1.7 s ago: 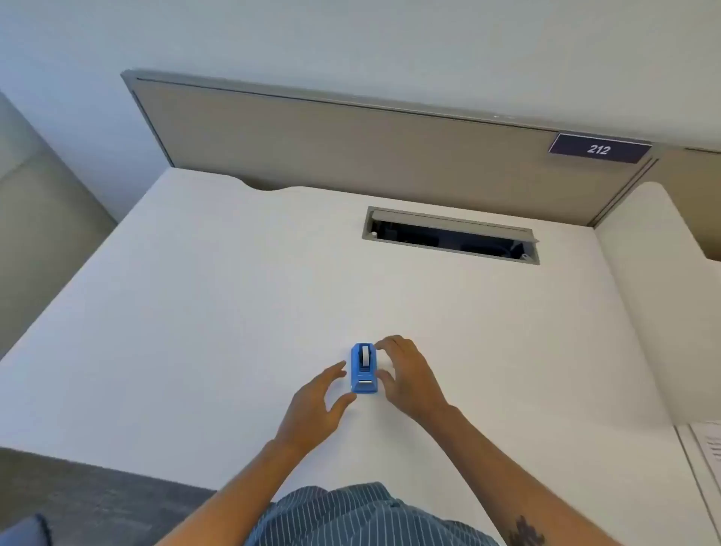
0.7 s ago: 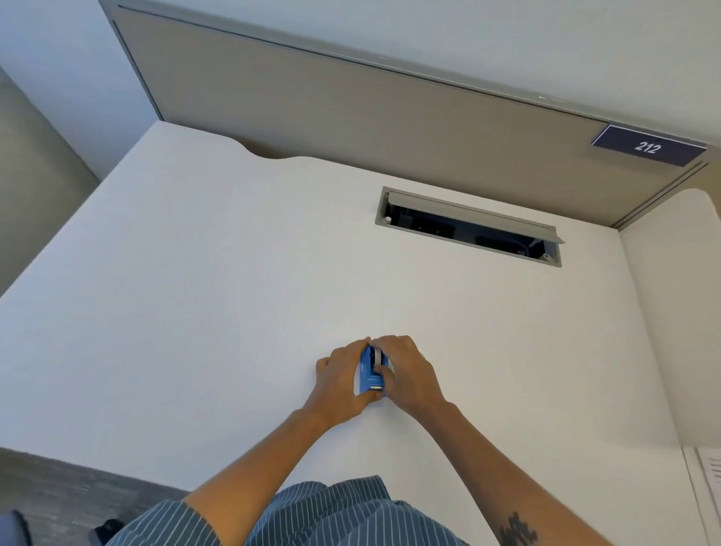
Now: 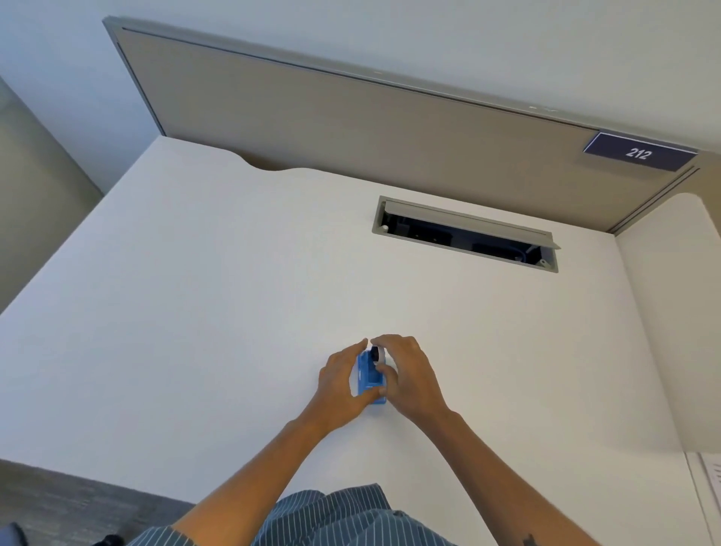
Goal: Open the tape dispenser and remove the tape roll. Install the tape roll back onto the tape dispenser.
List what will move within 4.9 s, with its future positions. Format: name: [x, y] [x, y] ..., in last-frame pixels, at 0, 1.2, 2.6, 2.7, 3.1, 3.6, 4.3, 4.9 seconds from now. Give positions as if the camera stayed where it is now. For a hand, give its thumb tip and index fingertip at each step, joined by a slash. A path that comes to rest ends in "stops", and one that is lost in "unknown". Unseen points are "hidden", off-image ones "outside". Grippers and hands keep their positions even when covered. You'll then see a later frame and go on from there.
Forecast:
thin white tape roll: [381, 355] [435, 409] [445, 389] [444, 388] [426, 356] [410, 327] stops
black tape spindle: [376, 353] [436, 411] [458, 392] [461, 390] [464, 382] [468, 378] [468, 377] [475, 379]
left hand: [385, 385]/[367, 345] [423, 401]/[427, 394] [443, 383]/[445, 381] [445, 382]/[445, 379] [427, 353]/[430, 350] [402, 322]/[404, 322] [427, 356]/[421, 336] [433, 378]/[432, 354]
right hand: [387, 367]/[375, 345] [440, 413]/[439, 399] [458, 398]/[458, 380] [459, 397]/[460, 380] [462, 387]/[466, 369] [462, 384]/[467, 373] [463, 385]/[469, 373] [470, 386]/[476, 373]

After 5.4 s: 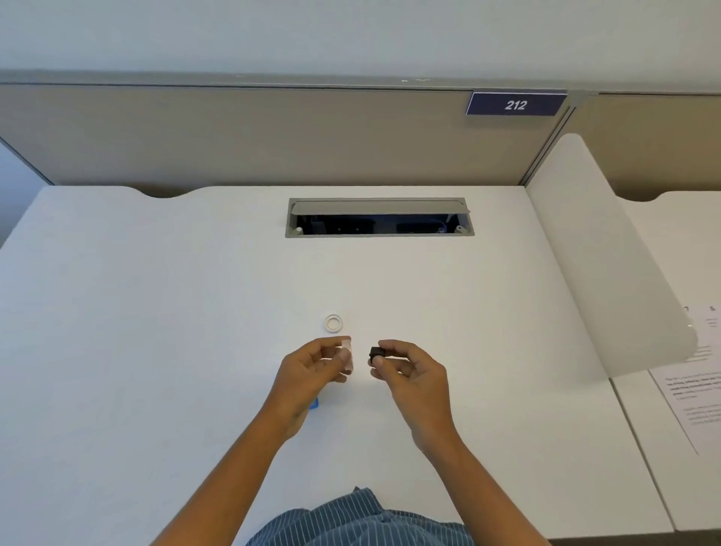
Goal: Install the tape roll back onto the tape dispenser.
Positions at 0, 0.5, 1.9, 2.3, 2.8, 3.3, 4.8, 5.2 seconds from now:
black tape spindle: [377, 355] [361, 367] [360, 377] [359, 379] [360, 384] [358, 383] [303, 367] [295, 366]
thicker clear tape roll: [346, 357] [349, 371] [360, 378] [358, 381] [362, 385] [361, 384] [307, 369] [298, 367]
left hand: [345, 352]/[348, 341] [344, 361]/[354, 357] [354, 390]/[352, 356] [350, 388]/[353, 365] [356, 388]/[356, 369] [354, 389]/[355, 370] [297, 371]/[296, 357] [287, 371]/[289, 358]
right hand: [380, 361]/[380, 345] [368, 374]/[364, 358] [368, 381]/[369, 365] [369, 384]/[366, 366] [367, 388]/[366, 370] [366, 389]/[366, 370] [296, 390]/[293, 352] [296, 384]/[287, 345]

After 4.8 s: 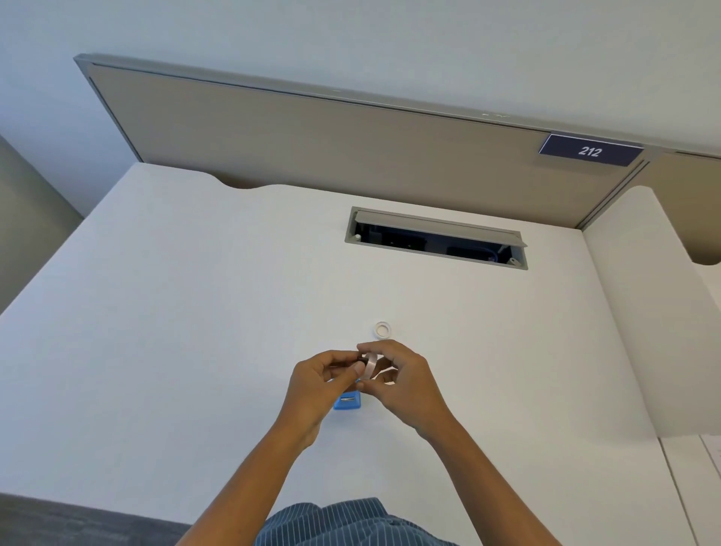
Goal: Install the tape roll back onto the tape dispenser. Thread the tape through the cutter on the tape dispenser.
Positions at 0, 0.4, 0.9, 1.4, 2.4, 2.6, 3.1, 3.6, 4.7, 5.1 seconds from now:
black tape spindle: [366, 364] [355, 362] [355, 359] [352, 357] [344, 365] [344, 366] stops
thicker clear tape roll: [371, 366] [359, 364] [359, 361] [355, 358] [348, 365] [347, 366] stops
left hand: [361, 366]/[359, 353] [348, 365]/[349, 354] [349, 360]/[348, 347] [349, 356]/[345, 348] [329, 393]/[327, 359] [332, 392]/[326, 359] [331, 395]/[324, 363] [335, 390]/[326, 365] [348, 399]/[334, 360] [348, 399]/[332, 360]
right hand: [357, 384]/[359, 348] [354, 379]/[351, 341] [359, 375]/[347, 337] [353, 371]/[349, 340] [347, 377]/[340, 350] [347, 378]/[342, 351] [347, 380]/[345, 353] [345, 380]/[343, 355] [357, 367]/[345, 363] [358, 363]/[347, 362]

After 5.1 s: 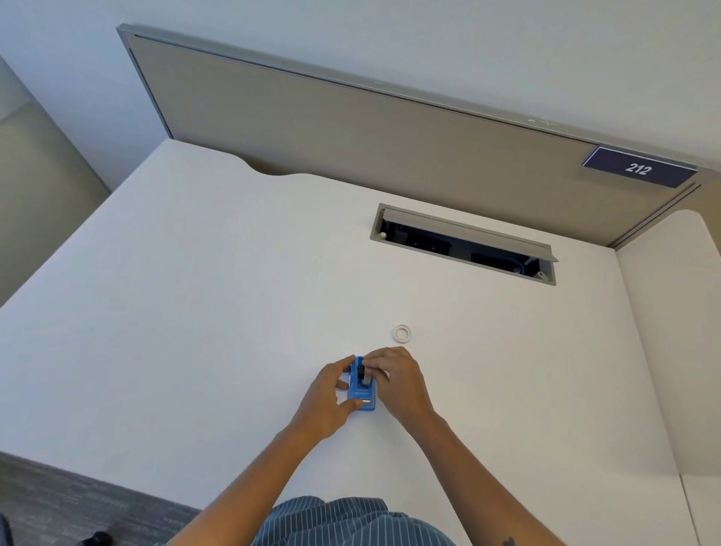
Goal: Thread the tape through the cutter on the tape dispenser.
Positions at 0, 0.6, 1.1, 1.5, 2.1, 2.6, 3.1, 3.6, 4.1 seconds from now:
right hand: [377, 366]/[365, 363] [372, 375]/[366, 369] [371, 377]/[363, 365] [375, 373]/[367, 371] [371, 376]/[367, 368] [368, 382]/[366, 364] [373, 373]/[366, 372] stops

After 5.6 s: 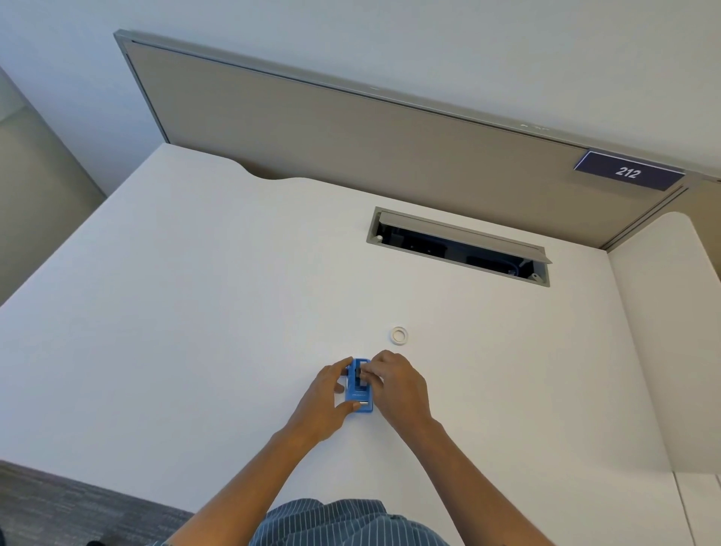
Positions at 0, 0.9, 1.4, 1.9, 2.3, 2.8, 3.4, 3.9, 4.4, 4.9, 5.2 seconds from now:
right hand: [372, 372]/[364, 374] [372, 399]/[369, 388] [374, 406]/[368, 398] [380, 413]/[370, 405] [376, 423]/[367, 416] [374, 433]/[365, 427] [376, 433]/[365, 428] [376, 434]/[364, 421] [364, 421]/[365, 424] [368, 408]/[378, 415] [366, 408]/[375, 403]

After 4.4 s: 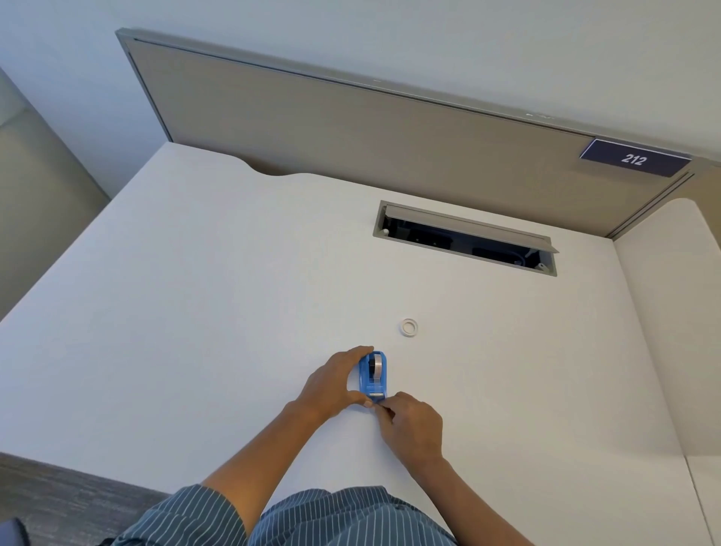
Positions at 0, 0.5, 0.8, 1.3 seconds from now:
right hand: [377, 412]/[379, 415] [381, 399]/[392, 406] [380, 399]/[388, 394] [373, 399]/[387, 389]

